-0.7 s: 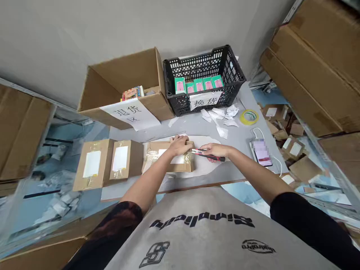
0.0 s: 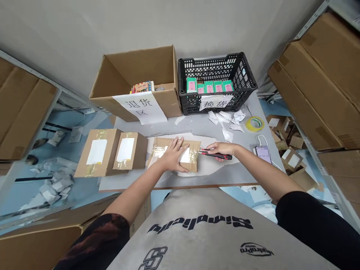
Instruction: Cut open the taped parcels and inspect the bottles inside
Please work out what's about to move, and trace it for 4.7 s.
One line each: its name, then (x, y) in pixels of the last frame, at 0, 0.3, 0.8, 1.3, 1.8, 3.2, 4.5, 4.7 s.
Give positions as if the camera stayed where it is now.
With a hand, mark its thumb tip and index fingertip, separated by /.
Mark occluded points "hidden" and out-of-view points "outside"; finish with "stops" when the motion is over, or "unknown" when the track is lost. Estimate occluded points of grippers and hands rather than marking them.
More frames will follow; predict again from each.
red and black utility knife: (217, 155) (217, 155) (214, 158) (209, 164) (208, 164) (207, 161) (207, 158) (205, 156)
left hand: (187, 174)/(189, 145) (187, 172)/(188, 145) (194, 171)/(191, 148) (194, 165)/(191, 168) (193, 165)/(191, 171) (192, 163)/(191, 169) stops
right hand: (206, 152)/(205, 155) (206, 154)/(206, 156) (215, 161)/(212, 159) (212, 169)/(206, 160) (209, 169)/(203, 160) (209, 166)/(203, 157) (207, 161)/(201, 153) (206, 161)/(201, 152)

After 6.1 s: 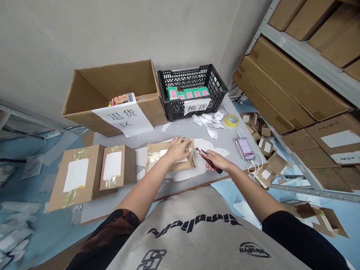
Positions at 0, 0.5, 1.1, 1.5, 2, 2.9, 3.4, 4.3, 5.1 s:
small taped cardboard parcel: (170, 156) (171, 156) (169, 157) (168, 156) (168, 156) (167, 156) (166, 158) (164, 162) (163, 164)
red and black utility knife: (209, 160) (208, 158) (206, 159) (207, 159) (203, 160) (203, 161) (205, 164) (205, 166) (157, 157)
left hand: (187, 152)/(190, 143) (195, 144)/(190, 140) (191, 145)/(188, 148) (190, 145)/(187, 149) (189, 144)/(187, 149) (188, 145)/(185, 150) (189, 142)/(187, 148) (171, 169)/(169, 155) (142, 165)/(141, 168)
right hand: (204, 155)/(203, 158) (201, 153)/(203, 157) (199, 154)/(200, 157) (199, 153)/(201, 158) (196, 154)/(197, 158) (196, 154)/(197, 159) (197, 158)/(199, 161) (196, 160)/(197, 166) (156, 160)/(158, 157)

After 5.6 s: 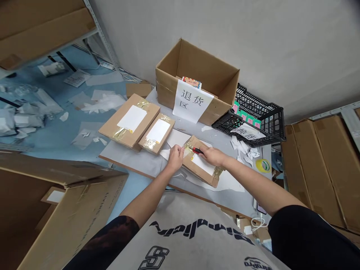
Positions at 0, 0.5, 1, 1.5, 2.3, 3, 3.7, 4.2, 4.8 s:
small taped cardboard parcel: (201, 161) (201, 161) (203, 162) (203, 161) (202, 160) (205, 162) (202, 166) (201, 161) (198, 168)
red and black utility knife: (199, 151) (204, 158) (225, 171) (233, 157) (222, 155) (226, 153) (215, 147) (205, 156) (193, 160)
left hand: (183, 148)/(181, 152) (183, 148)/(181, 152) (184, 148)/(182, 151) (204, 166)/(206, 158) (202, 167)/(204, 165) (206, 171)/(203, 170) (192, 188)/(195, 185) (189, 155)/(189, 149) (182, 152)/(181, 149)
right hand: (199, 155)/(200, 152) (209, 161)/(209, 158) (233, 177)/(229, 173) (225, 165)/(232, 159) (214, 168)/(223, 158) (221, 160)/(224, 154) (215, 160)/(215, 149) (208, 164)/(208, 153) (193, 165)/(194, 156)

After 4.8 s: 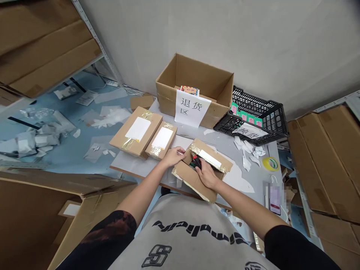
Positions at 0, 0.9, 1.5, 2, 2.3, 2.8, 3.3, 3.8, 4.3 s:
small taped cardboard parcel: (202, 170) (208, 163) (220, 163) (229, 161) (229, 162) (229, 163) (230, 163) (231, 164) (234, 165)
red and black utility knife: (197, 162) (198, 182) (224, 187) (237, 180) (248, 187) (235, 208) (232, 205) (232, 205) (259, 213)
left hand: (186, 156)/(185, 153) (196, 160)/(205, 147) (216, 179)/(216, 157) (232, 177)/(235, 169) (232, 179)/(232, 174) (228, 178)/(227, 172) (228, 181)/(226, 176) (227, 180)/(227, 177) (229, 181)/(239, 173)
right hand: (197, 167)/(198, 159) (202, 191)/(201, 177) (215, 186)/(224, 186) (235, 182)/(235, 175) (240, 187)/(241, 183) (234, 198)/(229, 197) (229, 194)/(226, 196) (228, 192)/(225, 195) (254, 209)/(250, 203)

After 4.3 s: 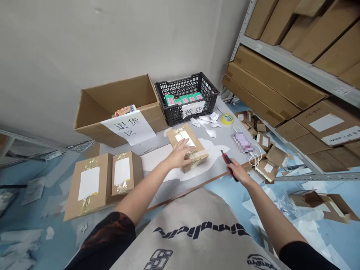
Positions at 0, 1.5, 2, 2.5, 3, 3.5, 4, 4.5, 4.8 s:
small taped cardboard parcel: (187, 146) (170, 153) (175, 149) (176, 153) (183, 153) (179, 154) (178, 154) (179, 158) (179, 158)
red and black utility knife: (229, 165) (208, 150) stops
left hand: (192, 161)/(195, 149) (159, 161)/(158, 159) (165, 158)/(174, 160) (177, 161)/(170, 150) (180, 159)/(179, 155) (158, 165)/(158, 159) (174, 166)/(171, 161) (180, 182)/(176, 168) (178, 179)/(177, 175)
right hand: (226, 164)/(223, 162) (184, 146)/(178, 154) (182, 155)/(179, 147) (182, 164)/(178, 157) (205, 152)/(198, 146) (203, 152)/(201, 147) (186, 155)/(188, 155) (197, 174)/(189, 159) (192, 166)/(190, 159)

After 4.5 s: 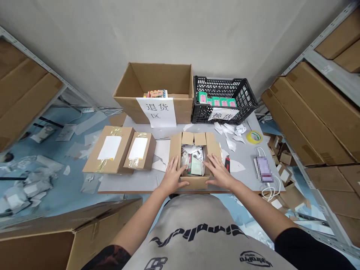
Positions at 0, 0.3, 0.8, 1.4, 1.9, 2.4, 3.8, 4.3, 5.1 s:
small taped cardboard parcel: (193, 159) (194, 158) (195, 156) (195, 158) (193, 158) (194, 159) (196, 161) (197, 166) (196, 173)
green and pink product box: (196, 166) (196, 166) (196, 166) (196, 166) (196, 166) (198, 168) (196, 155) (198, 148) (204, 148)
left hand: (187, 183)/(187, 167) (186, 179)/(185, 174) (185, 180)/(184, 175) (186, 182)/(184, 175) (194, 162)/(191, 160) (197, 159)/(194, 152) (204, 162)/(192, 150) (201, 158)/(188, 140) (202, 165)/(202, 143)
right hand: (206, 182)/(203, 164) (205, 173)/(204, 164) (194, 149)/(187, 140) (190, 138)/(190, 133) (201, 161)/(196, 149) (201, 160)/(197, 157) (206, 157)/(200, 152) (206, 159)/(206, 153) (201, 154)/(202, 139)

